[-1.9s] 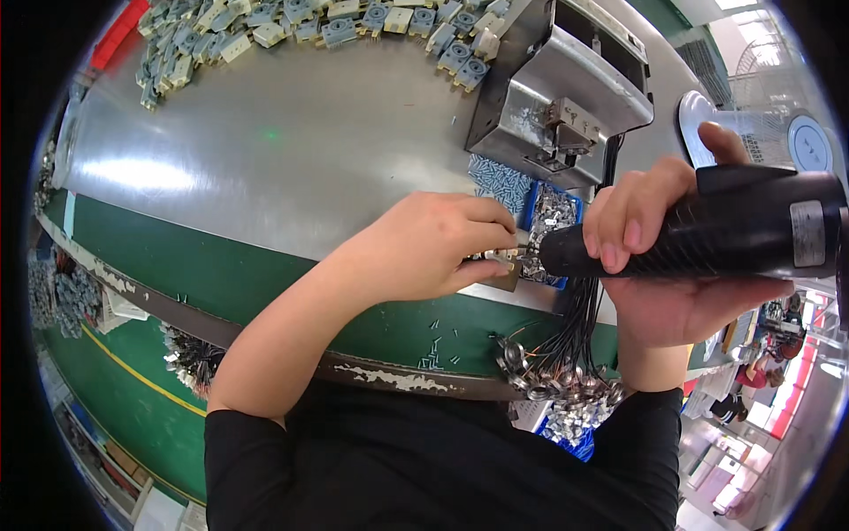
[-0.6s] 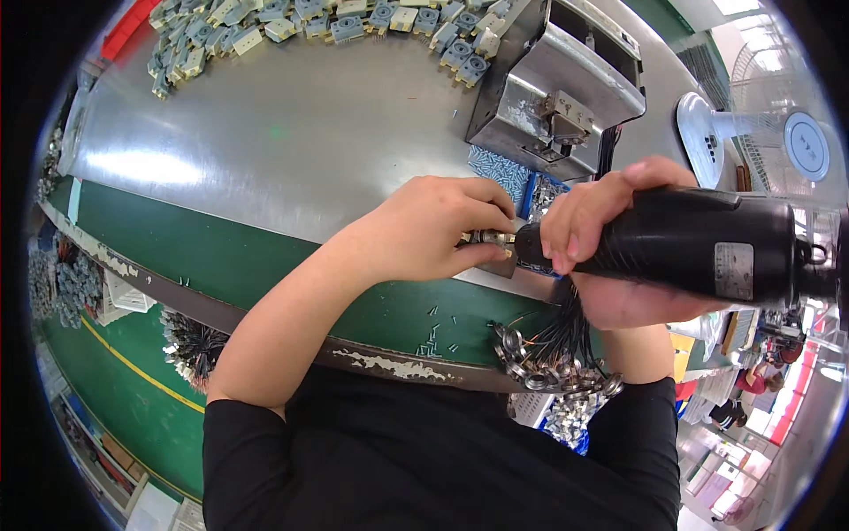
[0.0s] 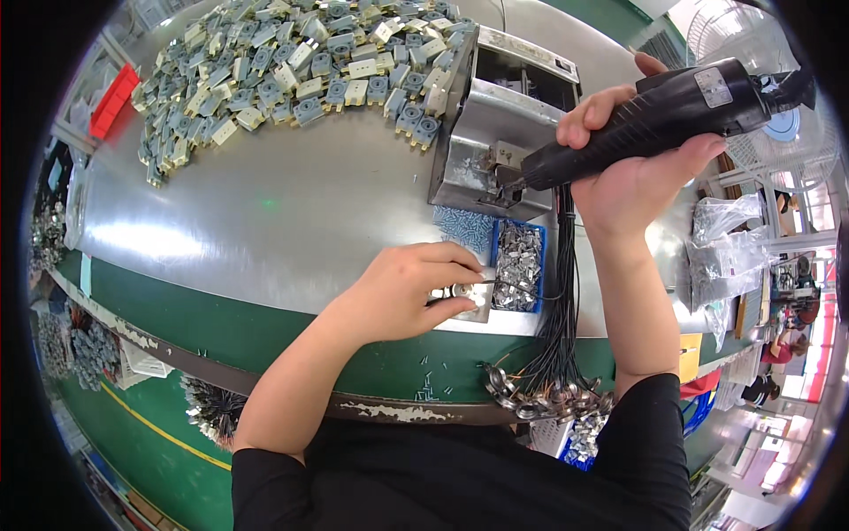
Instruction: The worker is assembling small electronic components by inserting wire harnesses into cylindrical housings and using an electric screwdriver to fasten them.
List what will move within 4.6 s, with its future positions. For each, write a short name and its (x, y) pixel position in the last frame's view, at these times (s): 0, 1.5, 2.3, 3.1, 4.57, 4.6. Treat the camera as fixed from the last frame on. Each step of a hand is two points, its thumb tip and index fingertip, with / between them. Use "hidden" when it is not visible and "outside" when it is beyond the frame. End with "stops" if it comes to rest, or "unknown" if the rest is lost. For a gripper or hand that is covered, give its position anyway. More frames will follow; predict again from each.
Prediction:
black electric screwdriver: (650, 122) (635, 162) (630, 182) (627, 185) (565, 255) (565, 255)
switch housing with metal capsule and wire: (458, 292) (436, 289) (450, 298) (445, 304) (427, 297) (428, 297)
left hand: (464, 305)/(475, 281) (476, 295)/(468, 254) (466, 278)/(469, 271) (471, 294)/(468, 279) (476, 302)/(471, 275) (476, 302)/(471, 275)
right hand: (741, 159)/(624, 52) (749, 181)/(584, 67) (765, 216)/(588, 65) (765, 214)/(580, 61) (661, 356)/(494, 208) (659, 360)/(493, 208)

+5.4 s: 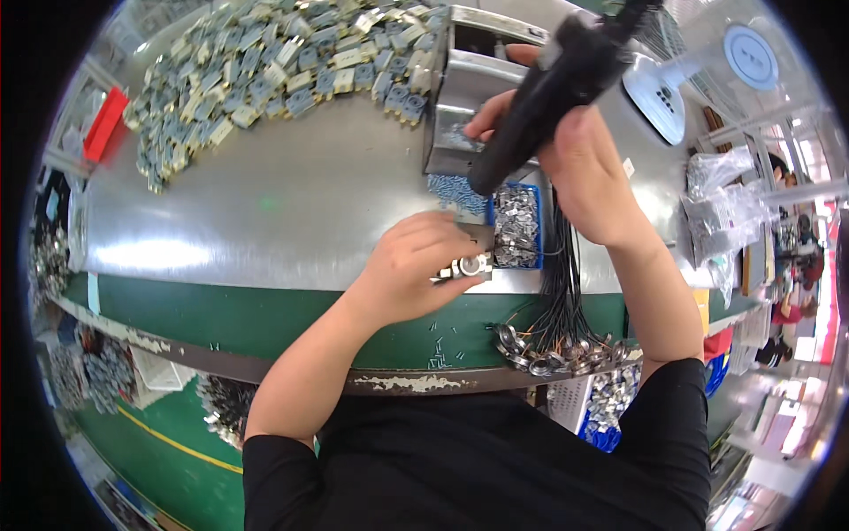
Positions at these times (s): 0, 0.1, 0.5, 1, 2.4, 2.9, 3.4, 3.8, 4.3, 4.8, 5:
black electric screwdriver: (544, 104) (542, 101) (585, 98) stops
switch housing with metal capsule and wire: (466, 267) (474, 272) (477, 284) (505, 269) (609, 119) (622, 127) stops
round metal capsule with black wire: hidden hidden hidden hidden hidden hidden (570, 352) (629, 332) (470, 323) (413, 259) (419, 257)
left hand: (473, 276)/(478, 253) (474, 284)/(476, 262) (477, 283)/(475, 262) (487, 274)/(480, 252) (508, 375)/(525, 353) (511, 373)/(529, 354) (530, 385)/(561, 328) (525, 383)/(553, 306) (506, 355)/(504, 322) (433, 270)/(416, 257) (436, 268)/(413, 257)
right hand: (583, 112)/(510, 56) (578, 116)/(509, 63) (522, 265)/(510, 216) (498, 276)/(499, 241) (602, 108)/(606, 127) (577, 247)/(586, 259) (553, 242)/(546, 240) (591, 196)/(571, 192) (509, 258)/(523, 222) (470, 274)/(460, 258) (472, 265)/(465, 252)

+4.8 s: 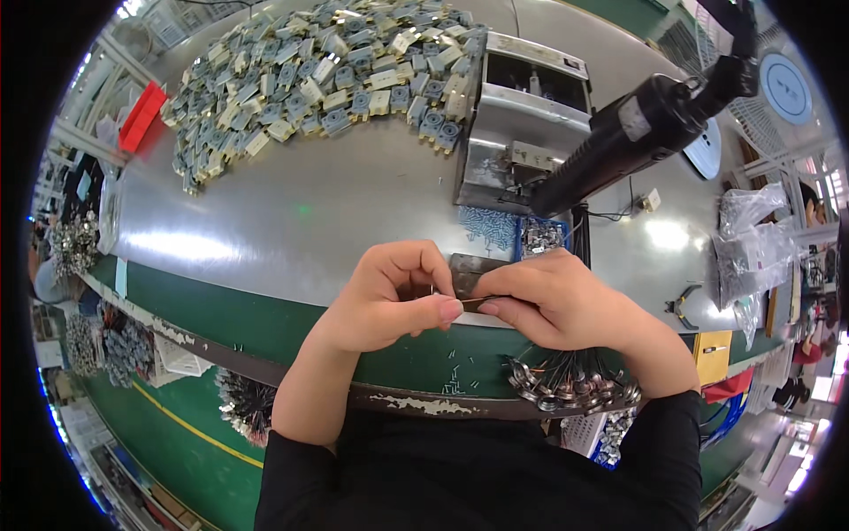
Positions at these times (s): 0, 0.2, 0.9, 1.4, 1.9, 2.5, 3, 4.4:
round metal capsule with black wire: (435, 295) (441, 295) (485, 306) (465, 335) (460, 331) (470, 302) (458, 271) (455, 270)
left hand: (453, 308)/(439, 294) (456, 307)/(435, 293) (480, 310)/(508, 289) (459, 372)/(471, 325) (462, 377)/(457, 319) (464, 303)/(464, 289) (451, 262)/(453, 250) (459, 278)/(448, 263)
right hand: (489, 313)/(481, 298) (492, 306)/(486, 293) (519, 310)/(517, 301) (488, 333)/(493, 324) (486, 326)/(493, 319) (494, 296)/(488, 285) (499, 293)/(477, 260) (495, 284)/(464, 255)

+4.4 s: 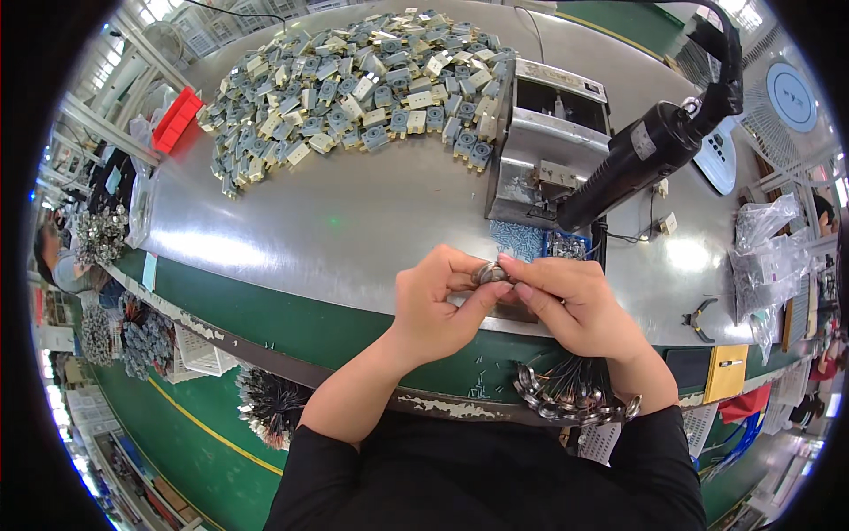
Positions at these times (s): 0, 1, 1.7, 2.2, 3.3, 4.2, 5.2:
round metal capsule with black wire: (491, 276) (536, 333) (508, 320) (561, 280) (641, 305) (580, 335) (518, 277)
gray and cream switch housing: hidden hidden (395, 204) (466, 249) (510, 293) (511, 292) (518, 294)
left hand: (494, 284)/(485, 270) (331, 133)/(346, 110) (393, 226)/(387, 181) (460, 272)/(465, 235) (405, 150)/(400, 141) (509, 289)/(518, 277) (515, 296)/(523, 258)
right hand: (527, 289)/(500, 262) (572, 287)/(574, 271) (582, 281)/(577, 276) (589, 279)/(578, 270) (612, 288)/(592, 276) (607, 332)/(600, 326) (545, 286)/(537, 285)

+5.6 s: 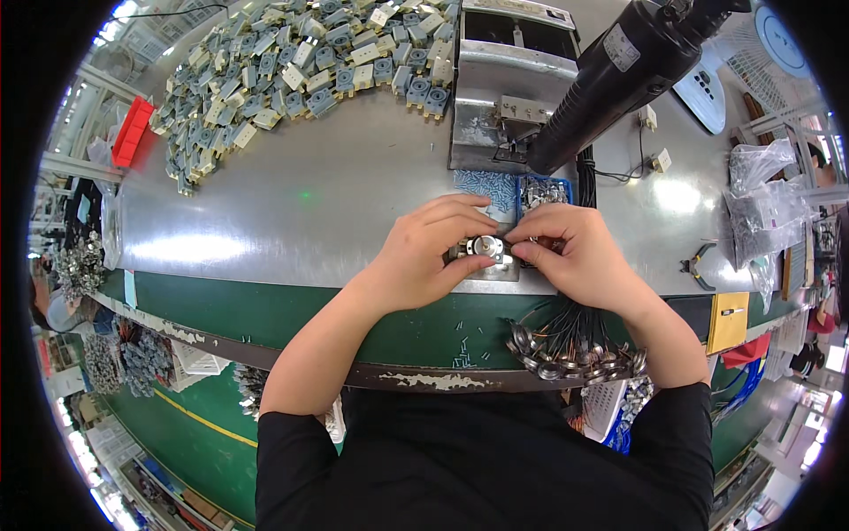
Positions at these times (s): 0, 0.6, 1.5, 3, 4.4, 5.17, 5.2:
black electric screwdriver: (610, 84) (610, 84) (610, 84) (607, 90) (602, 38) (560, 157) (555, 159)
right hand: (520, 250)/(514, 239) (526, 254)/(516, 246) (529, 239)/(514, 223) (680, 105)/(605, 29) (714, 49)/outside (724, 195)/(513, 74) (722, 203)/(511, 77)

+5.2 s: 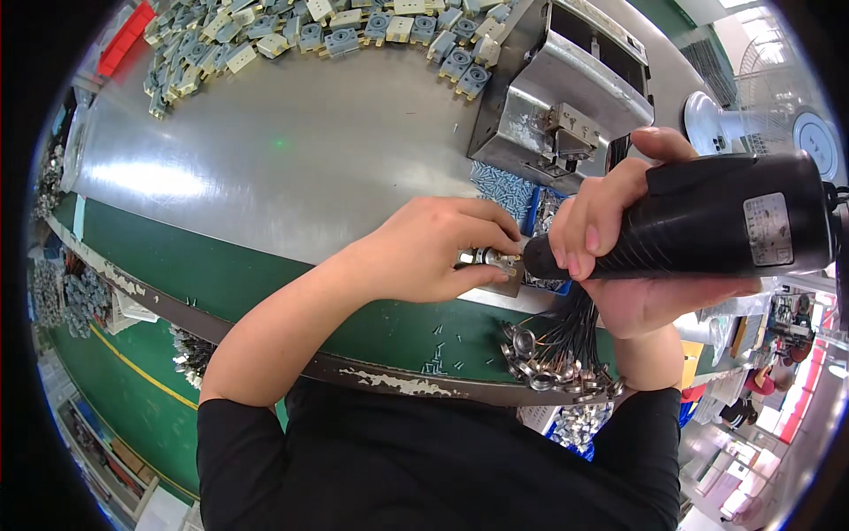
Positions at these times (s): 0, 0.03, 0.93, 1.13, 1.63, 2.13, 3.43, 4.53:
black electric screwdriver: (683, 223) (679, 223) (666, 270) (717, 231) (708, 124) hidden (695, 189) (688, 194)
right hand: (781, 305)/(618, 95) (778, 310)/(616, 97) (730, 339)/(583, 155) (803, 350)/(728, 86) (802, 195)/(699, 46) unknown

